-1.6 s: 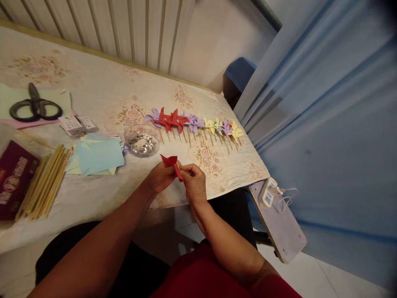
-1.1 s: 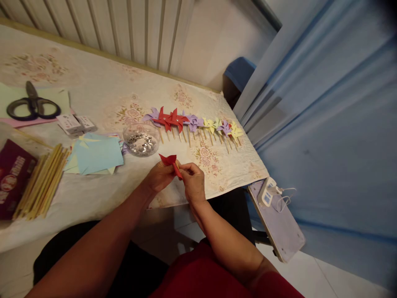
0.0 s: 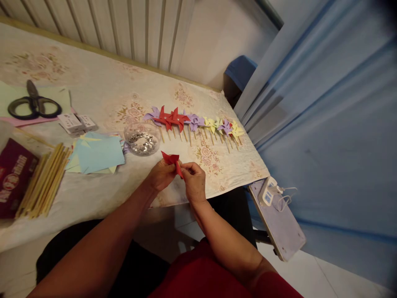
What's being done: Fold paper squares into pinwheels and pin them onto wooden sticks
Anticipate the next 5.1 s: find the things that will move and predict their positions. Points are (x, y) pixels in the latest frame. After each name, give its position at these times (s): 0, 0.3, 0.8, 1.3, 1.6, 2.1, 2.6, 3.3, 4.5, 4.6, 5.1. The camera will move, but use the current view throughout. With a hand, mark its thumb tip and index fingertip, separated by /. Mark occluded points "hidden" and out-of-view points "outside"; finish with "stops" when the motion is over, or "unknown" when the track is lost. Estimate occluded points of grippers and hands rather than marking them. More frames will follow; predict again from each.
large red paper pinwheel: (174, 162) (175, 163) (173, 162) (170, 157) (171, 155) (176, 153) stops
left hand: (179, 165)/(178, 165) (179, 165)/(177, 163) (178, 163)/(175, 163) (172, 157)/(169, 153) (173, 157)/(171, 153) (171, 153)/(170, 158) (172, 158)/(168, 161) (179, 163)/(176, 166) (182, 164)/(177, 167) stops
right hand: (180, 168)/(180, 168) (180, 168)/(179, 169) (179, 170)/(178, 170) (183, 178)/(182, 178) (183, 177)/(181, 177) (184, 175)/(182, 175) stops

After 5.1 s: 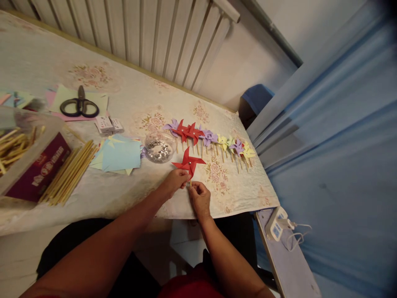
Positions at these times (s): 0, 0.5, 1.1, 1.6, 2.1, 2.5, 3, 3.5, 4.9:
large red paper pinwheel: (189, 163) (187, 162) (182, 159) (183, 159) (176, 160) (173, 159) (170, 153) (167, 151) (170, 154)
left hand: (193, 177)/(187, 179) (192, 176)/(187, 178) (189, 172)/(184, 175) (190, 175)/(184, 177) (188, 185)/(184, 185) (187, 184)/(183, 188) (178, 180)/(175, 186) (172, 176)/(170, 183) (171, 177)/(169, 184)
right hand: (190, 187)/(189, 185) (190, 188)/(189, 185) (188, 188)/(187, 185) (189, 187)/(187, 185) (187, 187)/(184, 184) (187, 187)/(184, 184) (186, 188)/(184, 183) (188, 188)/(185, 185) (223, 161)/(223, 162)

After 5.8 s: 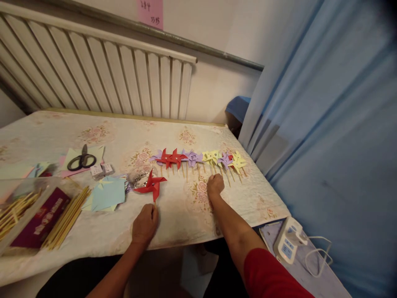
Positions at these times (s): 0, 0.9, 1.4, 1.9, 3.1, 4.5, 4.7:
yellow paper pinwheel: (211, 157) (168, 196) stops
red paper pinwheel: (176, 158) (176, 158) (176, 158) (177, 157) (208, 158) stops
right hand: (214, 175)/(213, 177) (195, 197)/(195, 200) (180, 176)/(181, 176) (181, 174)/(181, 176) (212, 172)/(212, 173) (204, 200)/(202, 203) (199, 205)/(198, 208)

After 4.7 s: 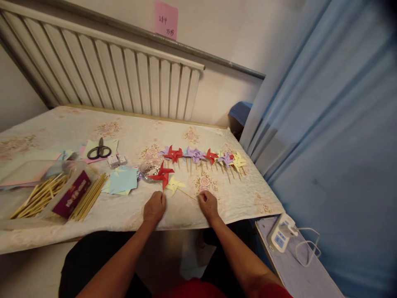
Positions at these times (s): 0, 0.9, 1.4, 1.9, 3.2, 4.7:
right hand: (201, 196)/(200, 198) (199, 197)/(199, 197) (199, 196)/(198, 198) (200, 196)/(199, 199) (201, 191)/(200, 195) (196, 181)/(194, 184)

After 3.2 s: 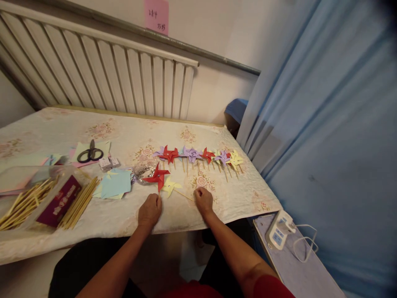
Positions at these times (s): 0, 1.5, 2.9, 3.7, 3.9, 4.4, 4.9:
yellow paper pinwheel: (171, 186) (172, 187) (172, 187) (171, 187) (169, 191) (176, 177) (178, 155)
right hand: (198, 191)/(196, 196) (193, 181)/(190, 184) (189, 175)/(189, 176) (188, 196)/(189, 198) (189, 199)/(188, 200) (192, 197)/(190, 199) (181, 177)/(178, 178)

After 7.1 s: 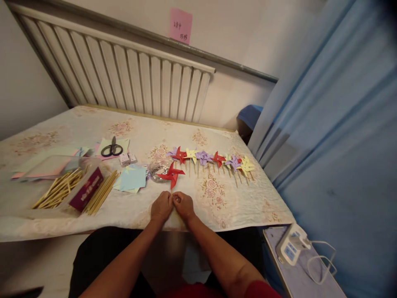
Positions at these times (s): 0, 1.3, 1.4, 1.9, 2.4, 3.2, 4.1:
large red paper pinwheel: (172, 174) (163, 177) (162, 178) (161, 175) (166, 175) (214, 163) (219, 157)
right hand: (175, 199)/(172, 196) (174, 197)/(172, 196) (174, 197)/(172, 196) (175, 196)/(174, 196) (180, 200)/(178, 197) (215, 186)/(214, 184) (222, 177)/(219, 176)

